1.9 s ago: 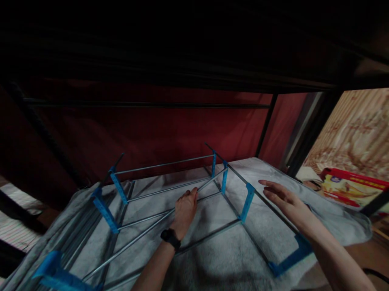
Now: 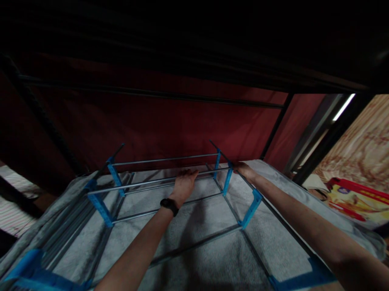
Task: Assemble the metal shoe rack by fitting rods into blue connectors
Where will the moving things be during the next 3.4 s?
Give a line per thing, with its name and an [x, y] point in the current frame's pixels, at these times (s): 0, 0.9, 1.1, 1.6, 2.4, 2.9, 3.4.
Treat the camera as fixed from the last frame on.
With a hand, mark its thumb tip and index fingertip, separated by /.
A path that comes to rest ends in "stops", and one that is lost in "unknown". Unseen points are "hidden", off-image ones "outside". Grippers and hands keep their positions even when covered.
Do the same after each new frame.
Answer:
gray metal rod: [167, 179] [168, 182] [168, 181] [168, 182] [174, 181] stops
left hand: [192, 179]/[198, 173] [195, 178]/[199, 175] [196, 177]/[199, 176] [196, 177]/[198, 177] [186, 182]/[194, 172] [153, 171]/[155, 157] [99, 187]/[104, 187]
right hand: [233, 169]/[231, 167] [232, 170]/[227, 166] [233, 170]/[228, 166] [233, 171]/[228, 167] [234, 170]/[229, 170] [224, 172]/[220, 165] [140, 199]/[126, 191]

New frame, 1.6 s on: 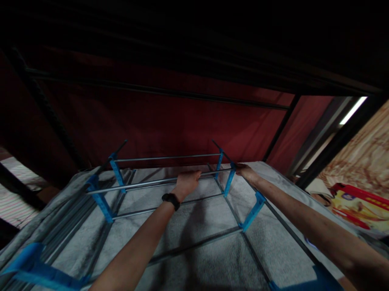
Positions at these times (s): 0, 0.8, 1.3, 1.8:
left hand: [198, 176]/[200, 177] [187, 181]/[196, 172] [154, 168]/[157, 155] [100, 183]/[105, 183]
right hand: [235, 172]/[230, 168] [237, 171]/[231, 170] [226, 173]/[222, 165] [140, 197]/[126, 188]

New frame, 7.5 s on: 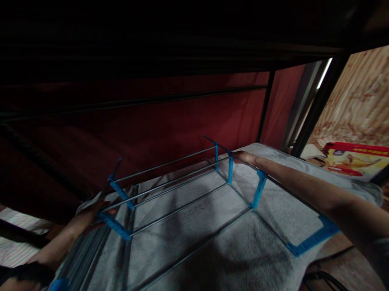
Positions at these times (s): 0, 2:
metal shoe rack frame with blue connectors: [187, 213] [184, 229]
left hand: [107, 198]/[111, 202] outside/[67, 285]
right hand: [230, 154]/[229, 157] [272, 186]/[268, 181]

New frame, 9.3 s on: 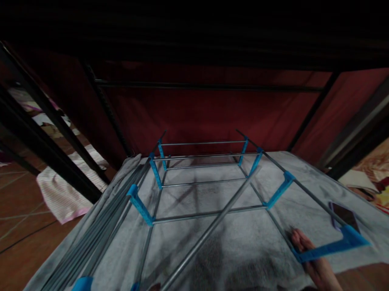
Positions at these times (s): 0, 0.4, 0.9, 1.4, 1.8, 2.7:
gray metal rod: hidden hidden [212, 216] [199, 211] [198, 213] [197, 232]
metal shoe rack frame with blue connectors: [207, 190] [207, 190] [207, 190] [207, 190] [206, 190] [206, 206]
right hand: [300, 240]/[298, 234] [305, 247]/[306, 243] [286, 261]/[285, 255] [268, 209]/[269, 202] [268, 204]/[267, 203] [289, 237]/[293, 233]

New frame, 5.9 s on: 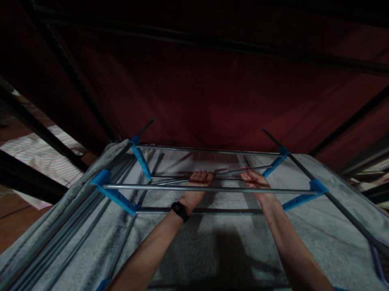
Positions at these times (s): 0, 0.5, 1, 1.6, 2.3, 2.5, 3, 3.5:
gray metal rod: [213, 174] [214, 171] [208, 171] [201, 168] [198, 166] stops
metal shoe rack frame with blue connectors: [210, 222] [210, 222] [210, 222] [209, 211] stops
left hand: [206, 181]/[212, 177] [208, 179]/[214, 175] [215, 177]/[218, 172] [216, 171]/[221, 167] [225, 169]/[225, 168] [225, 170]/[226, 168] [226, 169]/[226, 170] [228, 168]/[226, 171]
right hand: [248, 170]/[250, 171] [251, 174]/[252, 173] [272, 178]/[276, 173] [272, 169]/[272, 163] [283, 159]/[273, 160] [283, 158]/[272, 161] stops

